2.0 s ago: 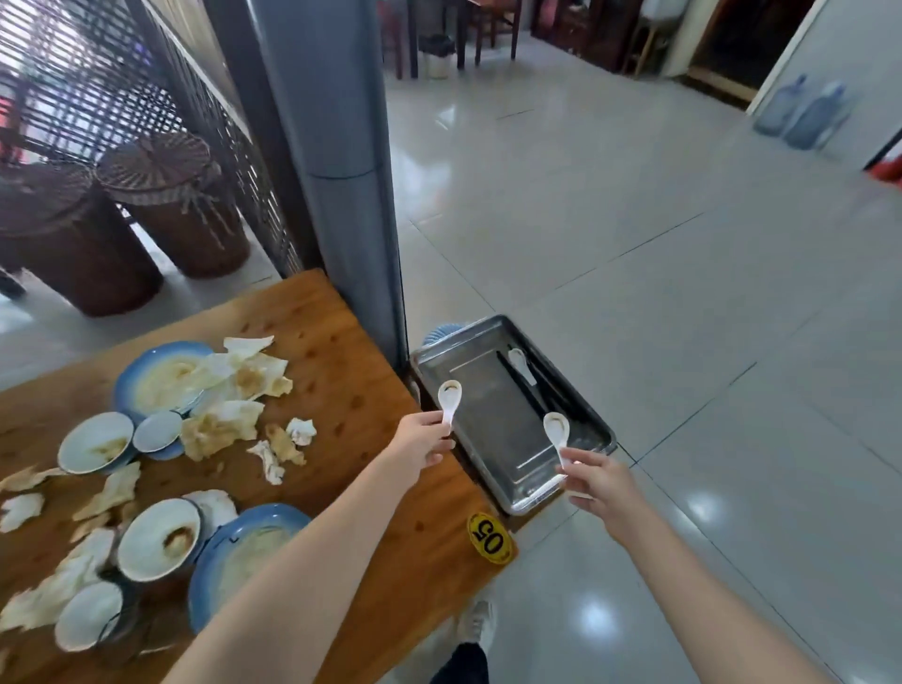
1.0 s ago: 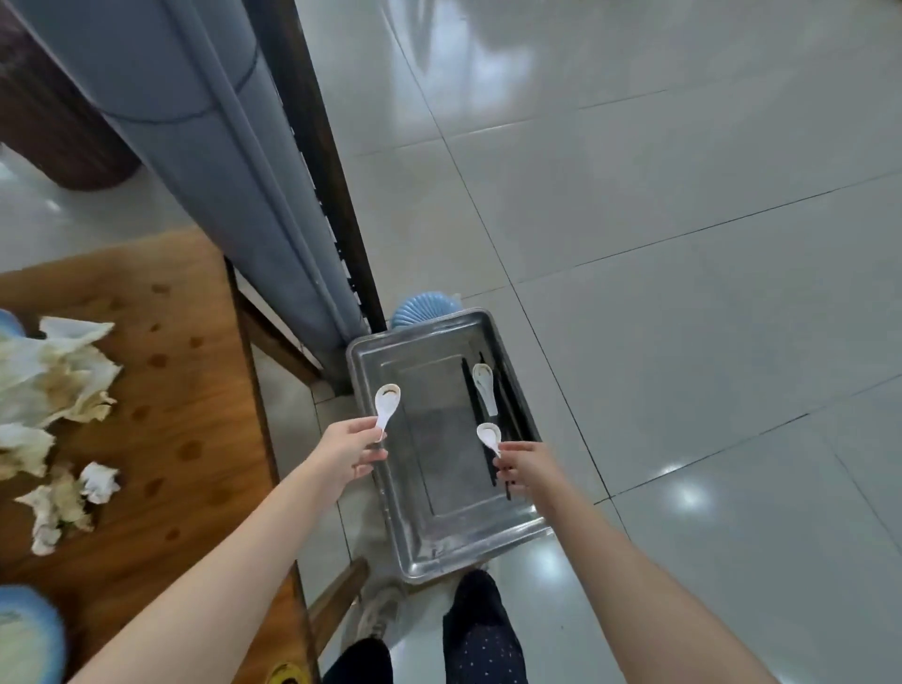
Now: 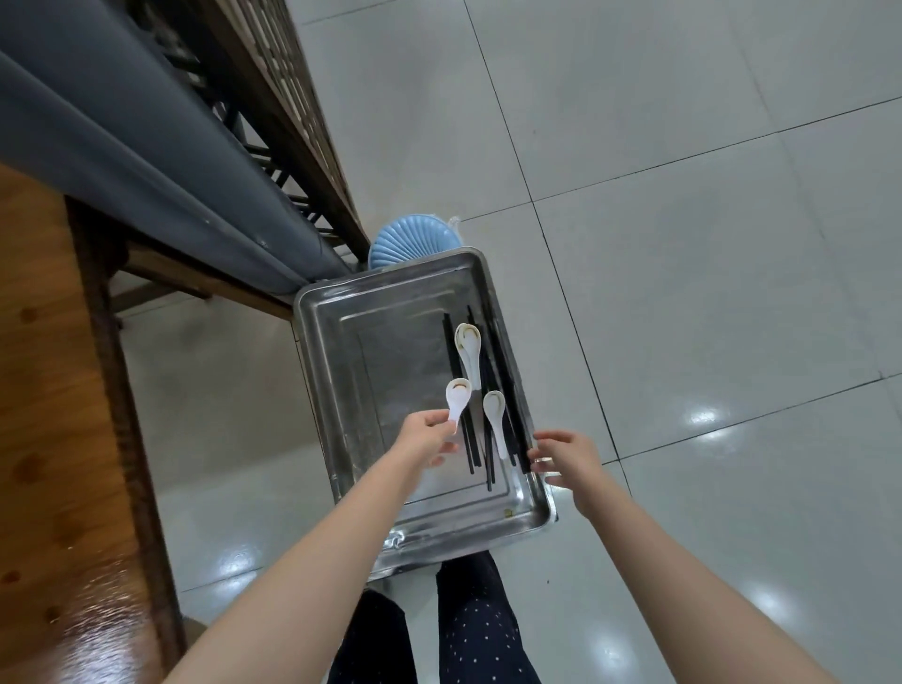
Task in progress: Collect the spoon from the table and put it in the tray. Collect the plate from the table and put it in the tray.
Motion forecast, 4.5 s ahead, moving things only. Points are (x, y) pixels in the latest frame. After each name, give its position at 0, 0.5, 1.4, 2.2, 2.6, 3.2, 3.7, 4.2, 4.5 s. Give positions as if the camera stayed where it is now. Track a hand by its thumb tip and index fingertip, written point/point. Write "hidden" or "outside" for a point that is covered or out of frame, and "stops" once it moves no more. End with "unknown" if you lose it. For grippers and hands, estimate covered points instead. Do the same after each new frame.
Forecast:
left hand: (451, 424)/(455, 415) (480, 441)/(466, 428) (109, 543)/(122, 500) outside outside outside outside outside outside
right hand: (544, 450)/(534, 440) (571, 451)/(559, 441) (272, 513)/(282, 487) outside outside outside outside outside outside

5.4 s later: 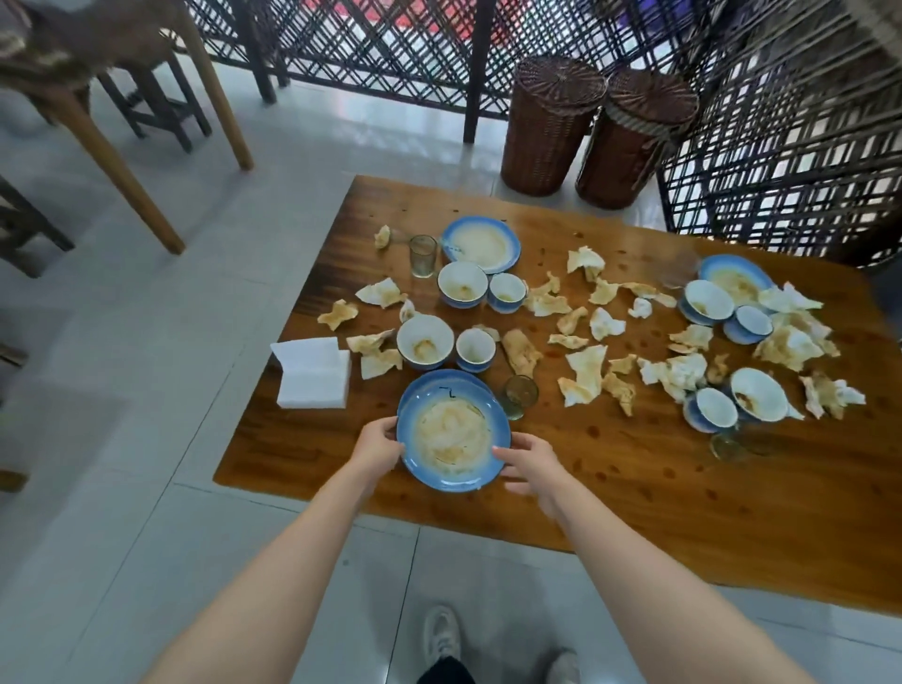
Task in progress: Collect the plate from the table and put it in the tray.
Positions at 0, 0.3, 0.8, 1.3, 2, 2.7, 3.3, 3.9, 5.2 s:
blue-rimmed plate with dark mark: (452, 436) (449, 424) (449, 421) (442, 429) (576, 475) outside outside outside outside
left hand: (411, 449)/(401, 421) (410, 427)/(397, 402) (404, 422)/(394, 398) (397, 437)/(388, 417) (529, 477)/(517, 449) (866, 598)/(839, 556) outside outside (901, 497)/(869, 475)
right hand: (487, 448)/(505, 438) (479, 437)/(499, 427) (485, 437)/(503, 420) (483, 443)/(494, 423) (625, 507)/(629, 474) outside outside outside outside

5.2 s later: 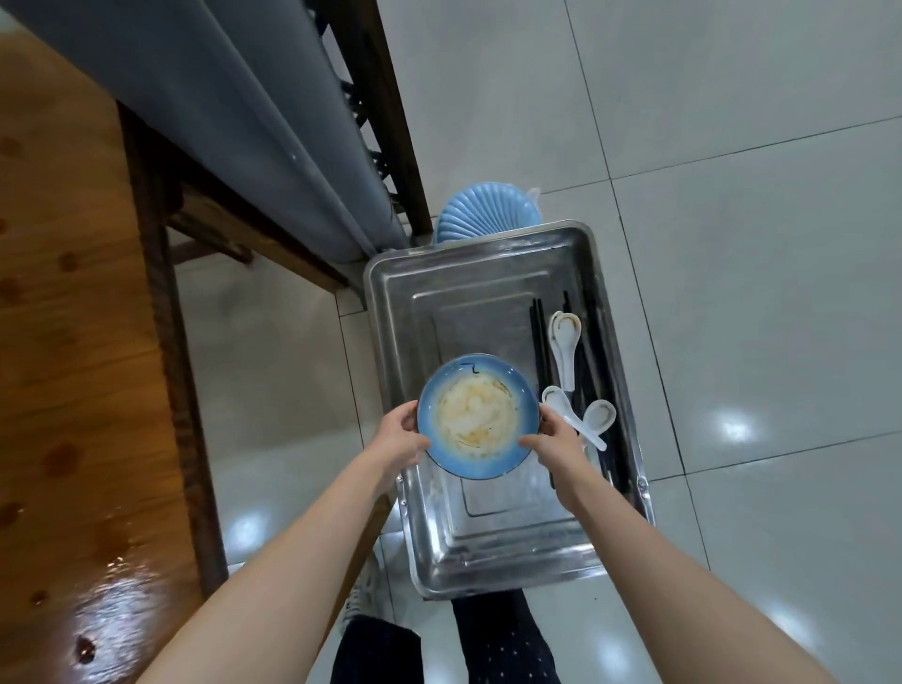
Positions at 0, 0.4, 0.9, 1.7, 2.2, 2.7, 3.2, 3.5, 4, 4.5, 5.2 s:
blue-rimmed plate with dark mark: (478, 416) (504, 408) (500, 400) (500, 400) (500, 400) (500, 400) (500, 400) (500, 400) (500, 400) hidden hidden
left hand: (430, 448)/(421, 405) (459, 449)/(465, 409) (453, 449)/(434, 404) (60, 683)/(96, 570) outside outside outside outside outside outside outside
right hand: (521, 447)/(517, 408) (543, 430)/(546, 400) (537, 434)/(547, 400) (295, 667)/(305, 594) outside outside outside outside outside outside outside

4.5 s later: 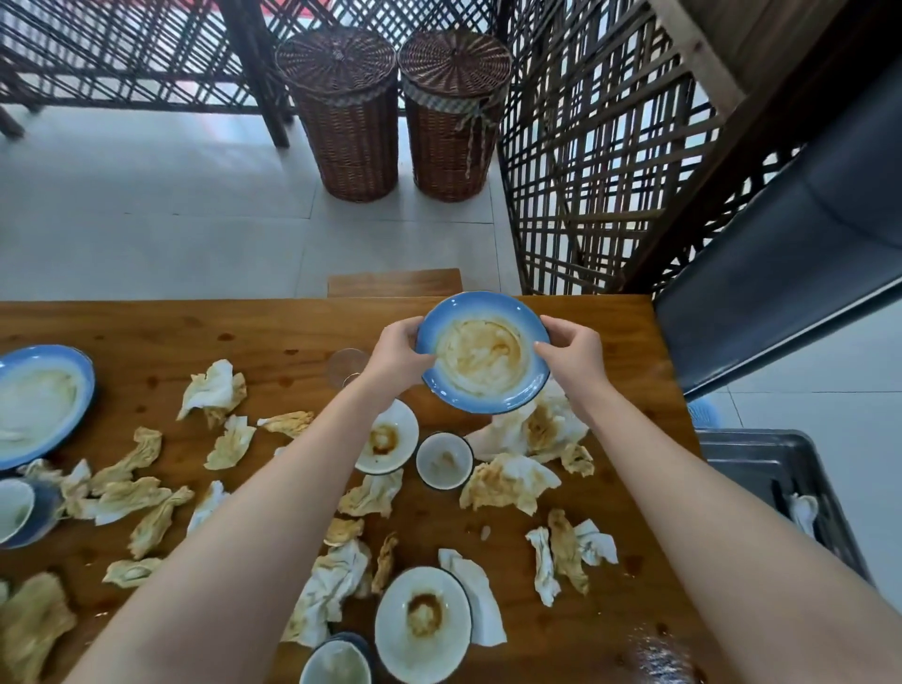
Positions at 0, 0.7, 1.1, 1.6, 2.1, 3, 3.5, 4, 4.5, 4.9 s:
blue-rimmed plate with brown stains: (483, 353) (509, 494) outside outside outside outside (15, 387) (62, 394) (36, 398) (32, 403)
left hand: (429, 363)/(442, 332) (445, 537)/(409, 433) outside/(182, 631) outside outside outside outside outside outside outside
right hand: (534, 343)/(537, 319) (600, 523)/(592, 425) outside/(455, 607) outside outside outside/(36, 394) (38, 423)/(85, 368) (78, 429)/(124, 375) (57, 427)/(102, 374) (58, 423)/(95, 370)

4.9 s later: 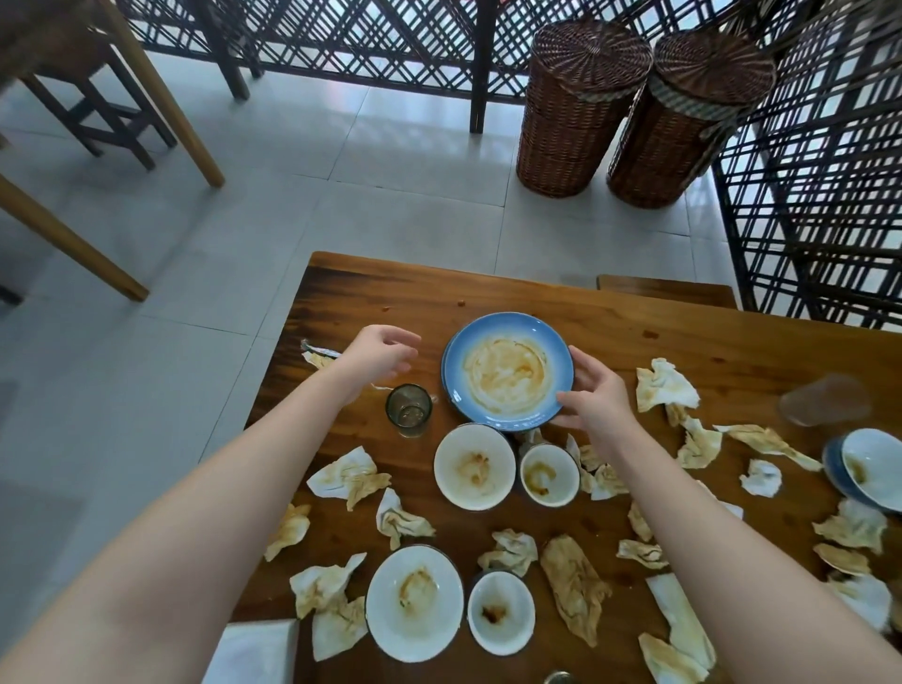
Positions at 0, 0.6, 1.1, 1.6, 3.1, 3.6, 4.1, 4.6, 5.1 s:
blue-rimmed plate with brown stains: (509, 371) (500, 372) (554, 344) (718, 497) outside outside outside outside outside
left hand: (413, 345)/(417, 336) (451, 371)/(444, 355) (489, 335)/(489, 308) (648, 488)/(651, 443) outside outside outside outside outside
right hand: (552, 396)/(569, 350) (549, 399)/(564, 352) (605, 380)/(629, 331) (802, 584)/(830, 500) outside outside outside outside outside

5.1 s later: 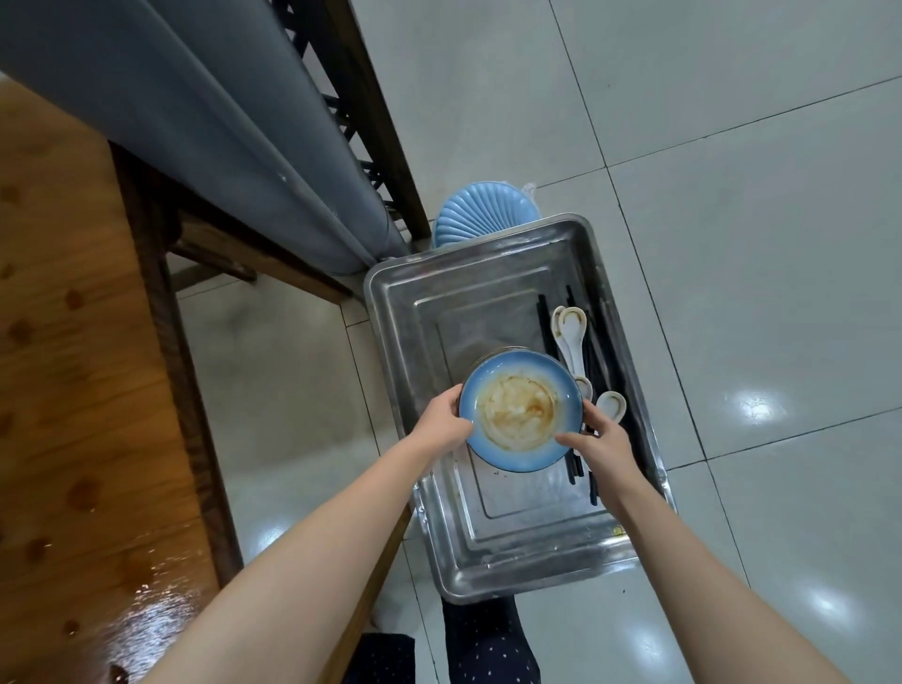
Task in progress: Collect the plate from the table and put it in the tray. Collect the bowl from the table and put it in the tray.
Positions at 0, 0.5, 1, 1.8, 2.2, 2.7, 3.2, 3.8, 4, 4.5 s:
left hand: (470, 435)/(482, 393) (468, 437)/(455, 389) (330, 464)/(328, 396) outside outside outside outside outside outside outside
right hand: (554, 440)/(568, 394) (553, 445)/(569, 399) (504, 476)/(515, 413) outside outside outside outside outside outside outside

